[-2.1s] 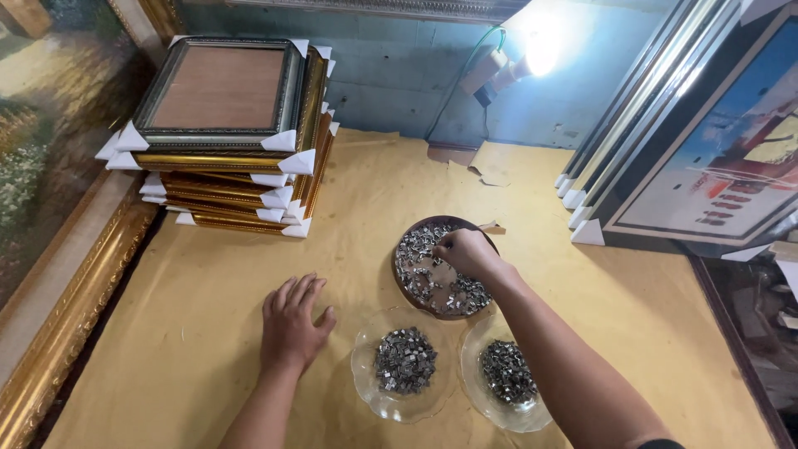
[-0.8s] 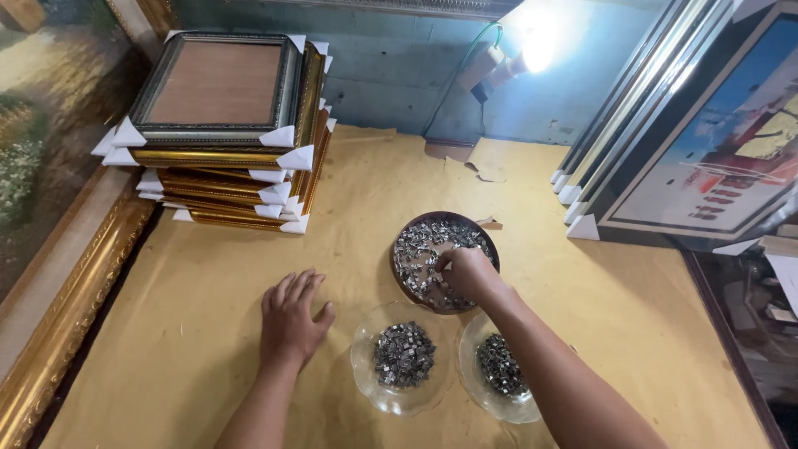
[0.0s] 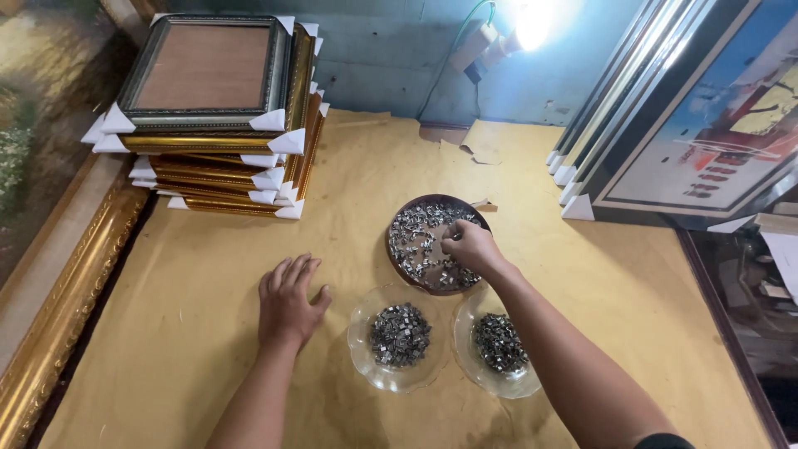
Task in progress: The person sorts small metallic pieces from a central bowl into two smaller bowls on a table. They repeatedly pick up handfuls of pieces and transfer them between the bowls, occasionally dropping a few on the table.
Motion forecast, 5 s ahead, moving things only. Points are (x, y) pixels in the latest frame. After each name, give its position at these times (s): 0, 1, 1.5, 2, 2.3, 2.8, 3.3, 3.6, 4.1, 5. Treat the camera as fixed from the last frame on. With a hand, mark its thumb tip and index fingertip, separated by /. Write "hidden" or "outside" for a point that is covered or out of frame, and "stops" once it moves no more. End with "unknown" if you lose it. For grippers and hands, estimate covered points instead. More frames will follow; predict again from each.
pinch of small metal pieces: (445, 241) (448, 243) (437, 245) (434, 258) (444, 243) (489, 274) (525, 290) hidden hidden hidden
left hand: (324, 290)/(317, 263) (324, 290)/(317, 264) (324, 291)/(316, 264) (323, 289)/(316, 263) (323, 290)/(316, 264) (320, 289)/(314, 263) (341, 282)/(332, 264) (407, 326)/(395, 303) (506, 362)/(498, 344) (469, 380)/(459, 364)
right hand: (439, 247)/(442, 243) (445, 247)/(444, 247) (435, 253)/(439, 248) (435, 265)/(432, 259) (447, 235)/(453, 239) (512, 275)/(492, 251) (542, 288)/(521, 266) (545, 275)/(523, 266) (562, 283)/(519, 274) (563, 291)/(550, 281)

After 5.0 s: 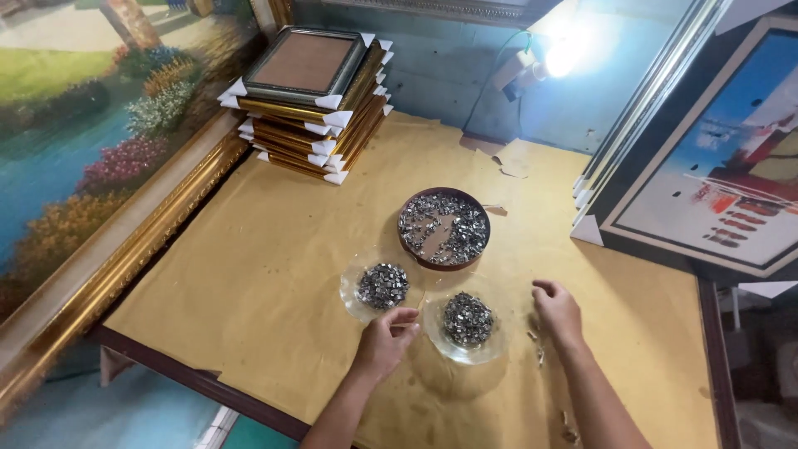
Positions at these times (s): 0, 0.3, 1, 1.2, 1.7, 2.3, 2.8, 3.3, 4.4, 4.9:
left hand: (418, 325)/(418, 315) (403, 280)/(407, 273) (443, 240)/(446, 234) (441, 233)/(441, 231) (436, 247)/(438, 248) (430, 241)/(433, 239) (433, 244)/(436, 242) (431, 214)/(433, 212) (393, 241)/(401, 243) (382, 241)/(405, 245)
right hand: (537, 291)/(533, 284) (552, 315)/(553, 305) (557, 321)/(559, 310) (556, 321)/(557, 309) (555, 320)/(558, 309) (555, 319)/(557, 306) (554, 319)/(557, 307) (553, 317)/(554, 306) (555, 317)/(559, 308) (552, 315)/(550, 305)

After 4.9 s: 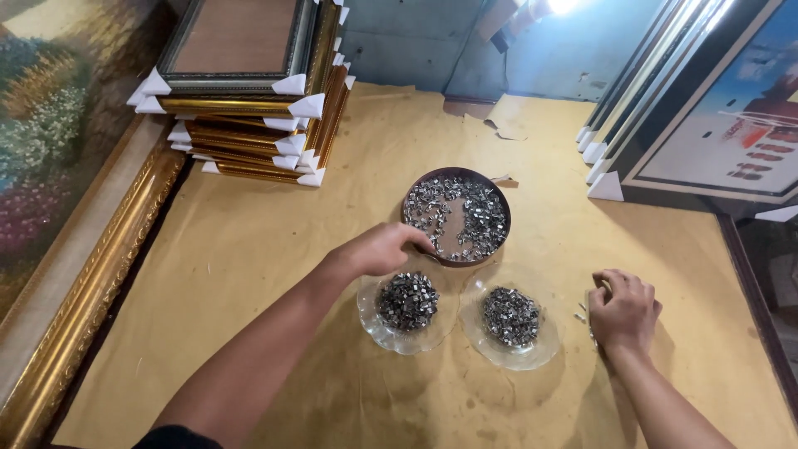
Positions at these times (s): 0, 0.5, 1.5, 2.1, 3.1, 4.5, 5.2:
left hand: (407, 255)/(435, 252) (496, 246)/(507, 228) (477, 222)/(475, 216) (452, 211)/(459, 202) (457, 208)/(454, 204) (457, 208)/(461, 207) (461, 211)/(473, 219)

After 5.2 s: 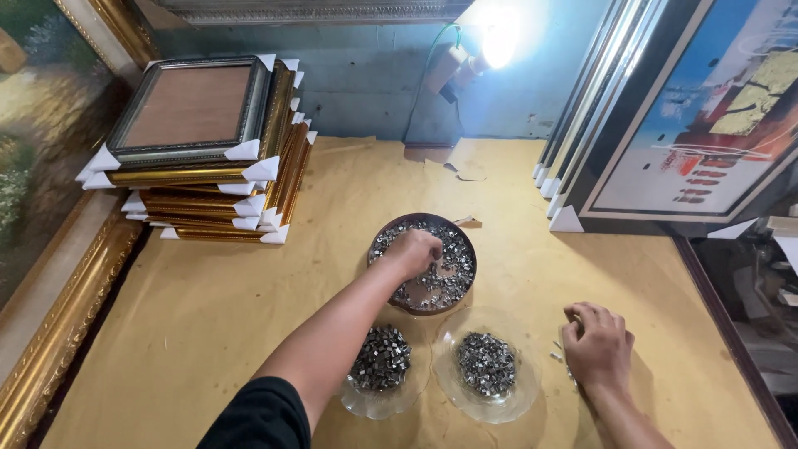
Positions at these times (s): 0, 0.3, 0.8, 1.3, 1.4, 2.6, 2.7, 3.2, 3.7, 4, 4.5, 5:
left hand: (427, 256)/(439, 262) (432, 254)/(439, 259) (427, 260)/(426, 264) (409, 274)/(413, 278) (392, 297)/(395, 302) (417, 265)/(425, 263) (419, 264)/(426, 261) (419, 262)/(424, 259) (441, 261)/(434, 260) (444, 280)/(454, 280) (447, 284)/(443, 289) (410, 288)/(409, 278)

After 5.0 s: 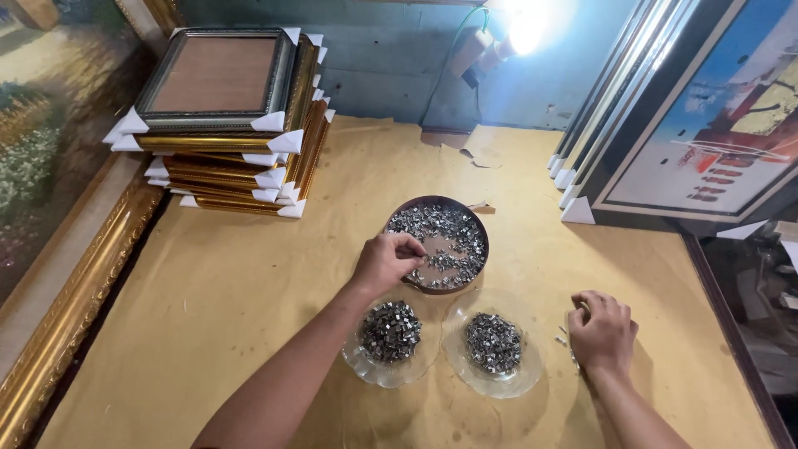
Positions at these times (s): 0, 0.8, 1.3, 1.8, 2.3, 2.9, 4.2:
left hand: (426, 265)/(425, 257) (379, 300)/(388, 291) (364, 304)/(392, 272) (458, 243)/(476, 221) (434, 223)/(444, 225) (449, 233)/(464, 228) (427, 234)/(429, 234)

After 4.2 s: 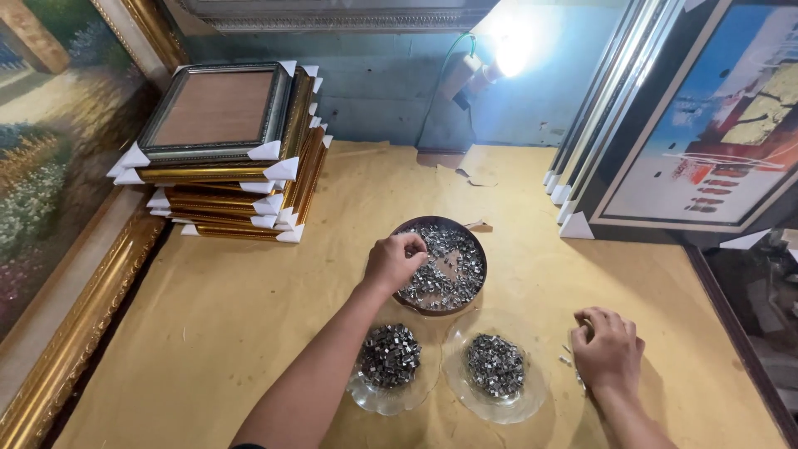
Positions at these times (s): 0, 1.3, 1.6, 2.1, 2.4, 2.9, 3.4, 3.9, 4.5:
pinch of small metal pieces: (426, 254) (454, 254) (454, 257) hidden hidden hidden (398, 286) (381, 327) (406, 324)
left hand: (424, 255)/(425, 256) (459, 256)/(452, 254) (447, 254)/(453, 258) (440, 260)/(444, 265) (455, 270)/(447, 267) (440, 262)/(444, 269) (398, 288)/(398, 289) (380, 327)/(380, 326) (405, 327)/(407, 321)

